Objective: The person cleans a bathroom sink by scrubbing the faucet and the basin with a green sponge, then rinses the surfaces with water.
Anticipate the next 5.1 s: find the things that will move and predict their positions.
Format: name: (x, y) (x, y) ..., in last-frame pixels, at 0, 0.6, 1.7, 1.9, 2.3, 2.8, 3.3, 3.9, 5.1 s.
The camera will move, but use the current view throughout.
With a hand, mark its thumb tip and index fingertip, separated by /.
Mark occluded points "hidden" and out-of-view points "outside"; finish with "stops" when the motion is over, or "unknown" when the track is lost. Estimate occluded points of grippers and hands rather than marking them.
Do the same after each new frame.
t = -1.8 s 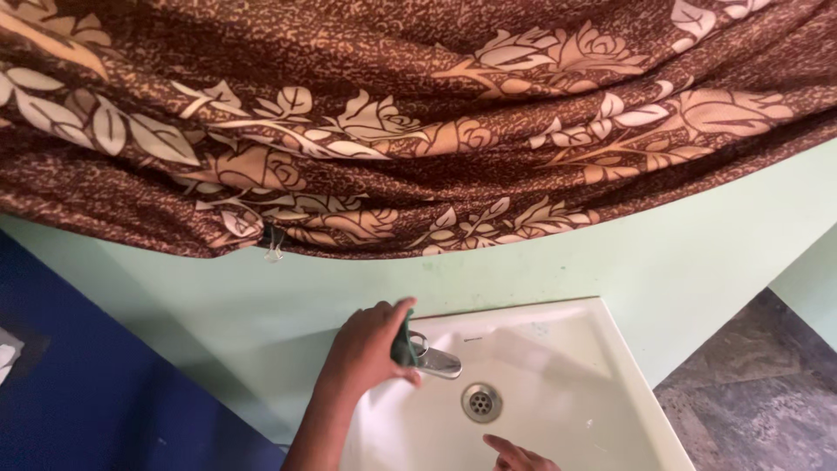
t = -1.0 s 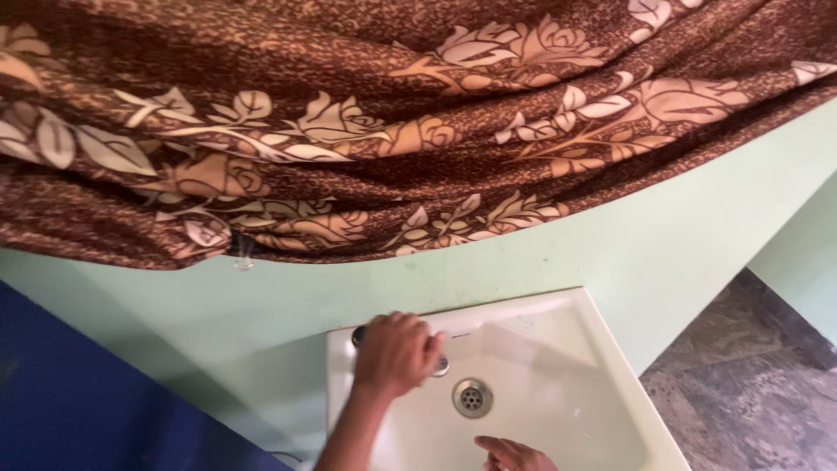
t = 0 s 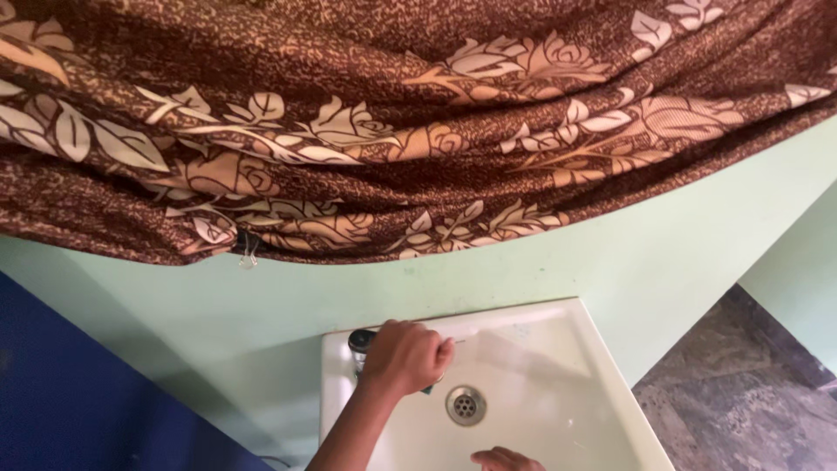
green scouring sponge: (428, 389) (371, 364) (370, 370) (369, 367) (365, 367) (361, 372) (360, 363) (367, 357) (367, 337)
left hand: (446, 342)/(425, 355) (343, 340)/(371, 335) (341, 345)/(366, 342) (337, 337)/(361, 332) (340, 337)/(363, 334) (336, 341)/(346, 351) (334, 332)/(347, 338) (343, 330)/(357, 332) (347, 310)/(368, 312)
right hand: (485, 463)/(474, 456) (488, 466)/(482, 460) (455, 367)/(451, 336) (406, 402)/(399, 347) (400, 377)/(409, 319) (517, 403)/(515, 382) (520, 389)/(519, 369) (518, 386)/(519, 357) (520, 398)/(518, 373)

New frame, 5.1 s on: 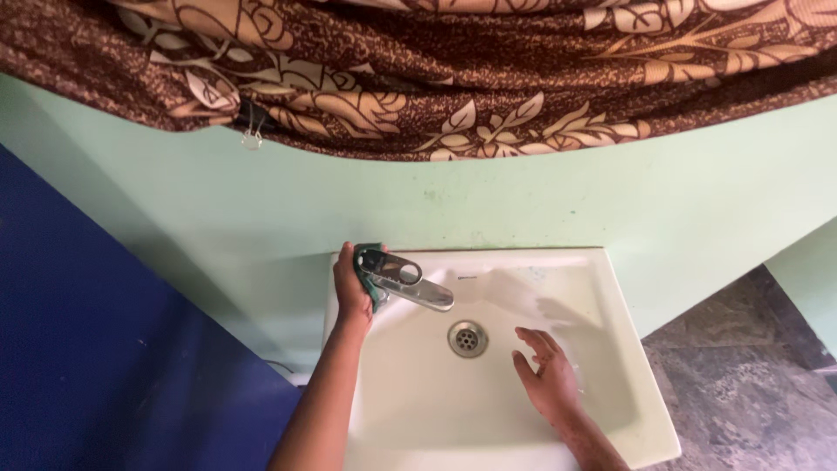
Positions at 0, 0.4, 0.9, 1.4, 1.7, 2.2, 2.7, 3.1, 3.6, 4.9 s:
green scouring sponge: (368, 275) (370, 295) (383, 252) (393, 272) (398, 283) (407, 301) (415, 309) (433, 281) (384, 310) (411, 284)
left hand: (349, 244)/(371, 250) (334, 263)/(357, 262) (383, 254)/(379, 244) (413, 257)/(401, 264) (417, 252)/(409, 255) (430, 260)/(411, 274) (438, 269)/(418, 281) (437, 292)/(438, 270) (361, 318)/(358, 314) (405, 310)/(406, 303)
right hand: (516, 355)/(518, 331) (496, 345)/(494, 320) (492, 359)/(490, 336) (500, 360)/(497, 340) (497, 347)/(491, 329) (502, 350)/(495, 334) (504, 353)/(498, 341) (505, 353)/(498, 342) (495, 321)/(485, 319) (425, 256)/(411, 250)

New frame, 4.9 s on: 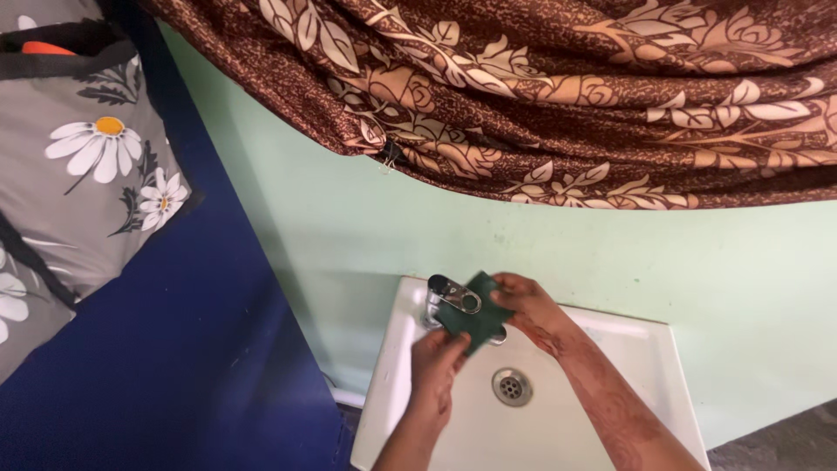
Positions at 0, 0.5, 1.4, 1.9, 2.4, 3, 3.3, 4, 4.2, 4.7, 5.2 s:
green scouring sponge: (475, 315) (480, 326) (501, 333) (472, 325) (463, 328) (475, 317) (484, 317) (477, 311) (490, 320) (479, 320) (474, 335)
left hand: (465, 336)/(468, 332) (465, 336)/(466, 342) (462, 366)/(469, 347) (458, 353)/(463, 342) (448, 344)/(456, 324) (477, 277)/(478, 275) (479, 270)/(472, 292) (479, 266)/(469, 300) (477, 264)/(470, 295) (481, 268)/(470, 296) (476, 297)/(478, 289)
right hand: (492, 294)/(481, 288) (500, 310)/(494, 292) (541, 327)/(526, 316) (478, 348)/(490, 310) (473, 343)/(471, 305) (455, 344)/(463, 302) (462, 356)/(467, 318) (456, 338)/(456, 302) (488, 356)/(481, 311) (464, 338)/(484, 324) (494, 287)/(474, 296)

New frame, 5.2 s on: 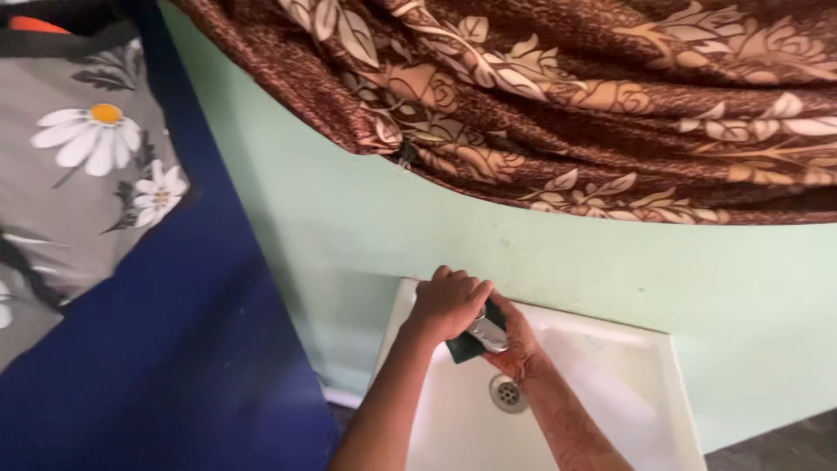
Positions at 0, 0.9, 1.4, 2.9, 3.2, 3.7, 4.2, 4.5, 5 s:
green scouring sponge: (471, 340) (464, 371) (453, 356) (473, 351) (469, 357) (472, 360) (450, 369) stops
left hand: (475, 302)/(477, 294) (474, 298)/(479, 283) (473, 303)/(474, 294) (477, 311)/(476, 309) (476, 310)/(477, 308) (472, 308)/(470, 316) stops
right hand: (493, 292)/(472, 301) (473, 381)/(478, 372) (453, 349)/(452, 334) (458, 346)/(454, 340) (440, 370)/(439, 365) (441, 369)/(438, 360) (447, 367)/(446, 359) (441, 368)/(439, 358) (448, 371)/(451, 354)

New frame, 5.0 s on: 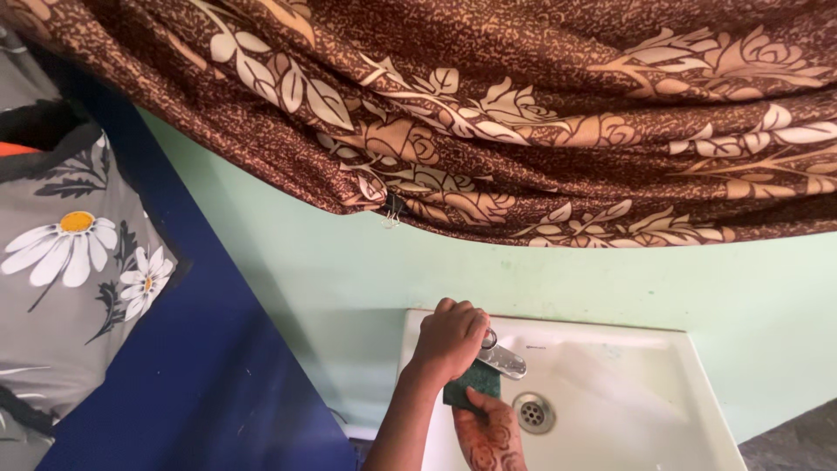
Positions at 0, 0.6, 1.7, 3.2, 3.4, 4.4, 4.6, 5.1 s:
green scouring sponge: (475, 385) (468, 381) (476, 401) (470, 392) (466, 402) (434, 363) (434, 338) (444, 373)
left hand: (483, 328)/(480, 330) (445, 405)/(459, 382) (430, 389)/(471, 367) (417, 400)/(450, 369) (454, 389)/(468, 377) (430, 355)/(427, 334) (413, 323)/(452, 322) (463, 385)/(427, 340)
right hand: (472, 391)/(472, 372) (483, 401)/(476, 379) (521, 387)/(517, 380) (515, 396)/(512, 365) (515, 396)/(512, 365) (516, 394)/(517, 366) (516, 394)/(516, 370) (509, 399)/(510, 368)

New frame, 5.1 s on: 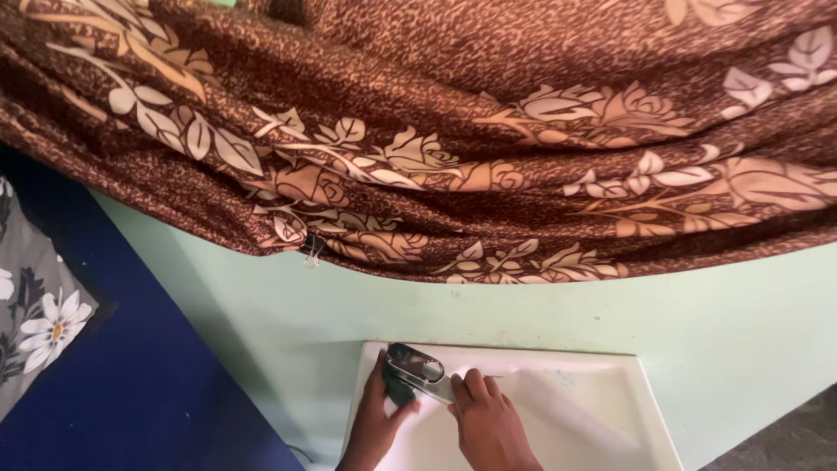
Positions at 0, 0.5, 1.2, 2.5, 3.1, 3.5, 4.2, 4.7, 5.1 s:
green scouring sponge: (398, 386) (401, 383) (393, 376) (395, 376) (373, 325) (450, 375) (407, 346) (387, 370) (372, 457)
left hand: (416, 398)/(383, 354) (423, 379)/(401, 360) (419, 363)/(399, 357) (421, 361)/(404, 352) (399, 341)/(380, 305) (448, 361)/(436, 347) (402, 339)/(396, 341) (396, 378)/(385, 351) outside/(371, 439)
right hand: (454, 410)/(456, 379) (456, 409)/(459, 382) (452, 410)/(454, 381) (453, 408)/(457, 375) (455, 407)/(458, 373) (452, 407)/(456, 387) (454, 405)/(456, 374) (456, 403)/(457, 368) (401, 467)/(397, 440)

